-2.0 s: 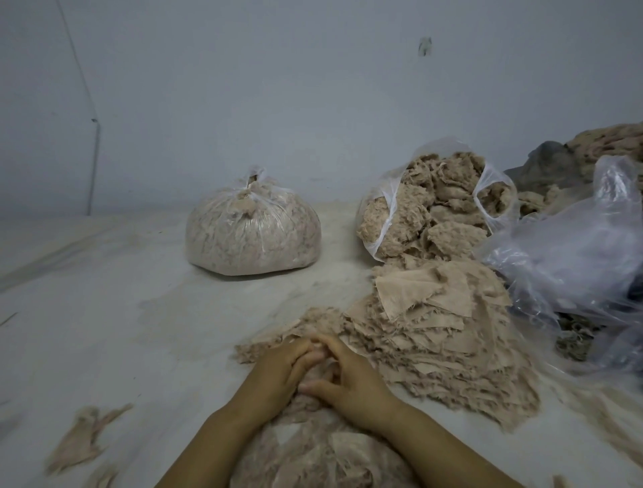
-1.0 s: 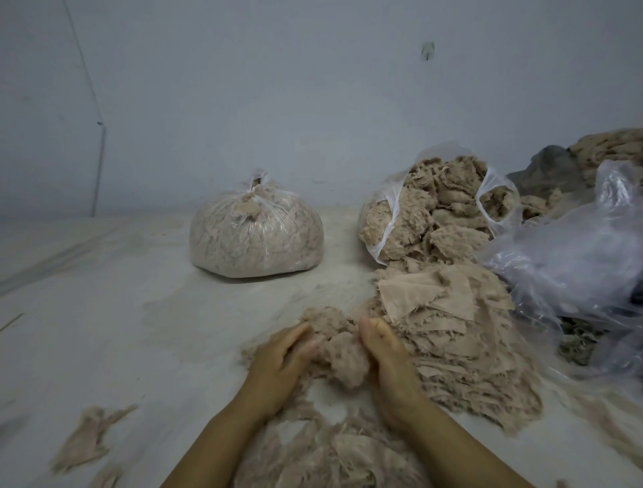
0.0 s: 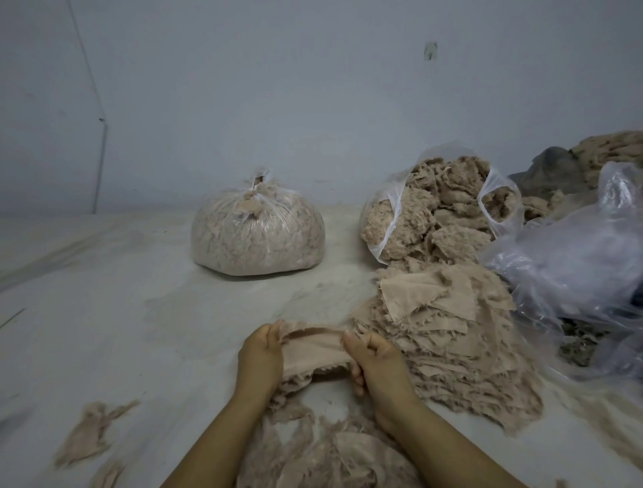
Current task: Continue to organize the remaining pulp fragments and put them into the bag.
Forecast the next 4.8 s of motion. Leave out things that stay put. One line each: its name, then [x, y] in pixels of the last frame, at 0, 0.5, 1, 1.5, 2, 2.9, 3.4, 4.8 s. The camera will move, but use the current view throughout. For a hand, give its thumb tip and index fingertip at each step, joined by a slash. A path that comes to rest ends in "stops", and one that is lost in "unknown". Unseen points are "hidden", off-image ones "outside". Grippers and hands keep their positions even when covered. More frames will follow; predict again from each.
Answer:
beige frayed fragment: [315, 350] [326, 370] [381, 322] [386, 306] [415, 286] stops
beige frayed fragment: hidden hidden hidden hidden hidden [319, 364] [320, 370] [341, 370]
left hand: [274, 317]/[281, 343] [303, 327]/[301, 352] [271, 318]/[279, 343] [374, 342]/[365, 326] [375, 383]/[376, 389] [315, 323]/[309, 322] [314, 326]/[312, 345] [259, 314]/[267, 320]
right hand: [344, 333]/[351, 354] [336, 330]/[347, 352] [386, 277]/[382, 311] [396, 258]/[387, 286] [430, 244]/[428, 266] [325, 326]/[343, 336] [340, 325]/[346, 341] [345, 327]/[347, 346]

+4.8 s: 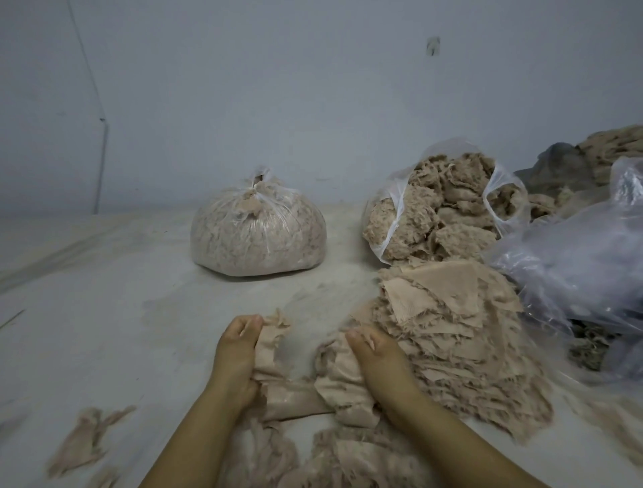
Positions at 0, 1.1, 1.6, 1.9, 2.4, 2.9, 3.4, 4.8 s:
beige frayed fragment: [342, 374] [326, 352] [341, 339] [357, 327] [422, 278] stops
beige frayed fragment: hidden [333, 401] [331, 392] [328, 386] [319, 392] [319, 376] [322, 382] [345, 356]
left hand: [258, 316]/[266, 323] [263, 316]/[269, 317] [304, 310]/[312, 343] [293, 309]/[299, 336] [326, 367]/[300, 361] [322, 344]/[321, 341] [312, 331]/[318, 351] [339, 346]/[339, 358]
right hand: [346, 330]/[348, 349] [341, 312]/[338, 330] [347, 298]/[342, 302] [347, 301]/[343, 304] [432, 249]/[437, 248] [329, 349]/[334, 360] [330, 342]/[334, 365] [359, 311]/[346, 312]

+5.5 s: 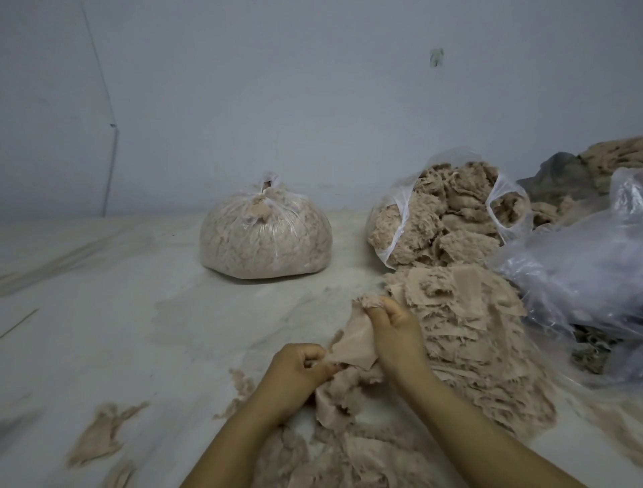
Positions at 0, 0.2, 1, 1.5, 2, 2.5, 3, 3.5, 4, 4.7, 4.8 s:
beige frayed fragment: [356, 338] [360, 332] [433, 286] [433, 286] [433, 286] [433, 286] [433, 286] [433, 286] [433, 286] hidden hidden
beige frayed fragment: hidden hidden [325, 338] [324, 343] [341, 358] [339, 353] [338, 358] [338, 354] [345, 368] [430, 283] [442, 285]
left hand: [340, 363]/[323, 383] [336, 355]/[324, 375] [307, 318]/[317, 324] [310, 320]/[320, 321] [329, 338]/[325, 350] [333, 329]/[331, 346] [332, 337]/[338, 351] [331, 330]/[339, 337] [326, 327]/[335, 345] [329, 362]/[321, 341] [317, 348]/[315, 337]
right hand: [369, 301]/[356, 313] [364, 291]/[354, 306] [315, 355]/[324, 351] [338, 343]/[342, 354] [362, 391]/[390, 398] [333, 368]/[346, 346] [338, 348]/[342, 358] [342, 340]/[339, 354] [346, 332]/[343, 345] [450, 265]/[467, 250] [423, 272]/[430, 256]

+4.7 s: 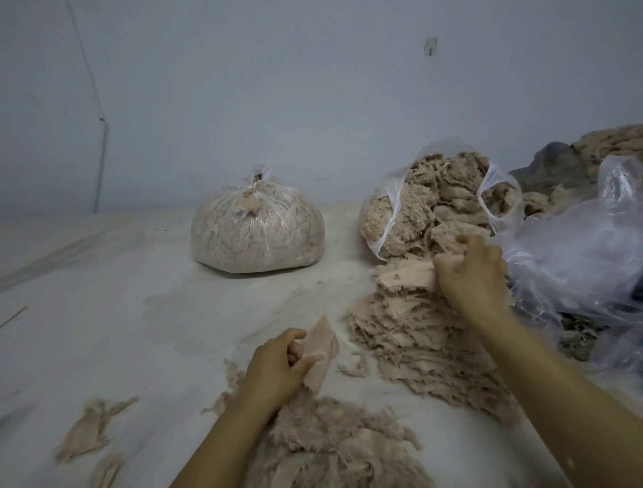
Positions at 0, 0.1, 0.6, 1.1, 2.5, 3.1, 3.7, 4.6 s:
beige frayed fragment: [318, 352] [314, 355] [342, 359] [359, 357] [348, 351] [308, 340] [417, 266] [437, 276]
left hand: [318, 354]/[310, 334] [307, 341]/[304, 329] [315, 326]/[321, 331] [306, 316]/[315, 335] [341, 334]/[340, 330] [295, 308]/[307, 305] [336, 375]/[317, 359] [332, 330]/[329, 336]
right hand: [438, 255]/[456, 240] [411, 263]/[418, 246] [328, 337]/[337, 341] [348, 318]/[346, 330] [348, 314]/[341, 333] [336, 322]/[318, 355] [439, 241]/[425, 234] [349, 331]/[351, 333]

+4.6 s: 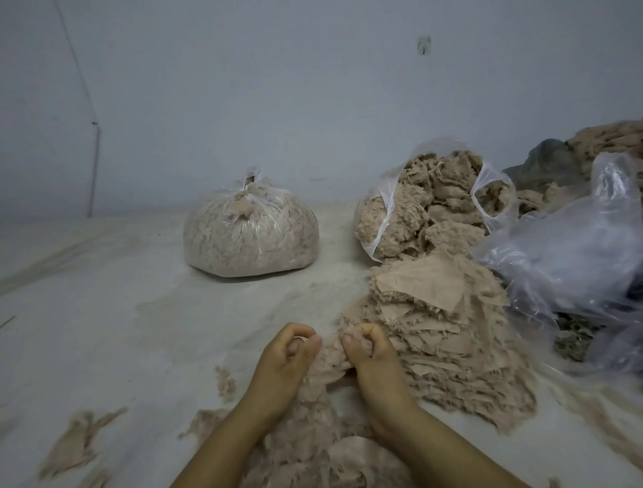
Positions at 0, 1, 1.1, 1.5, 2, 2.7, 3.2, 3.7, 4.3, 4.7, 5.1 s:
beige frayed fragment: [330, 360] [315, 352] [319, 357] [333, 374] [337, 372] [326, 368] [380, 324] [418, 284] stops
beige frayed fragment: hidden hidden hidden hidden hidden hidden hidden [293, 384] [329, 382] [325, 378] [332, 363]
left hand: [323, 336]/[320, 341] [303, 349]/[315, 341] [308, 343]/[327, 341] [332, 364]/[343, 368] [317, 337]/[314, 361] [310, 329]/[311, 356] [269, 320]/[274, 350] [297, 330]/[306, 335] [316, 344]/[321, 346] [307, 342]/[307, 339] [271, 331]/[274, 329]
right hand: [341, 335]/[343, 338] [339, 335]/[349, 315] [322, 354]/[339, 330] [344, 344]/[341, 336] [364, 321]/[360, 349] [342, 331]/[335, 337] [380, 269]/[378, 285] [338, 325]/[341, 320] [312, 365]/[325, 370] [329, 358]/[334, 371] [350, 342]/[365, 359]

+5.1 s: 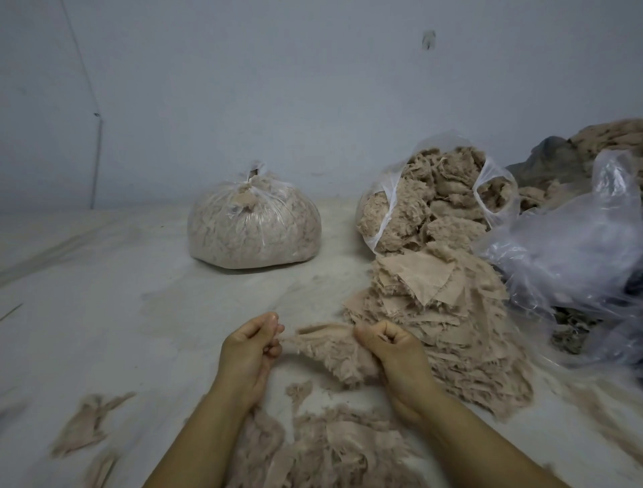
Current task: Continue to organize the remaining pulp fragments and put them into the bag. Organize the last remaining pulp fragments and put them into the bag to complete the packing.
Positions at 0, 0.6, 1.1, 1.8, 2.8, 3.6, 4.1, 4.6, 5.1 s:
knotted clear plastic bag of beige scraps: [254, 224] [254, 224] [254, 224] [254, 224] [254, 218] [243, 233] [244, 244] stops
beige frayed fragment: [334, 352] [330, 354] [333, 349] [342, 347] [406, 275] stops
left hand: [275, 320]/[277, 318] [321, 333]/[317, 323] [294, 321]/[307, 322] [304, 307]/[338, 331] [257, 241]/[253, 210] [291, 283]/[294, 284] [257, 238]/[256, 231] [266, 237]/[262, 243] [272, 231]/[274, 224]
right hand: [352, 330]/[367, 347] [339, 345]/[346, 337] [352, 326]/[352, 335] [337, 326]/[329, 301] [297, 262]/[293, 244] [270, 242]/[267, 228] [279, 251]/[273, 233] [262, 228]/[262, 223] [275, 219]/[281, 217]

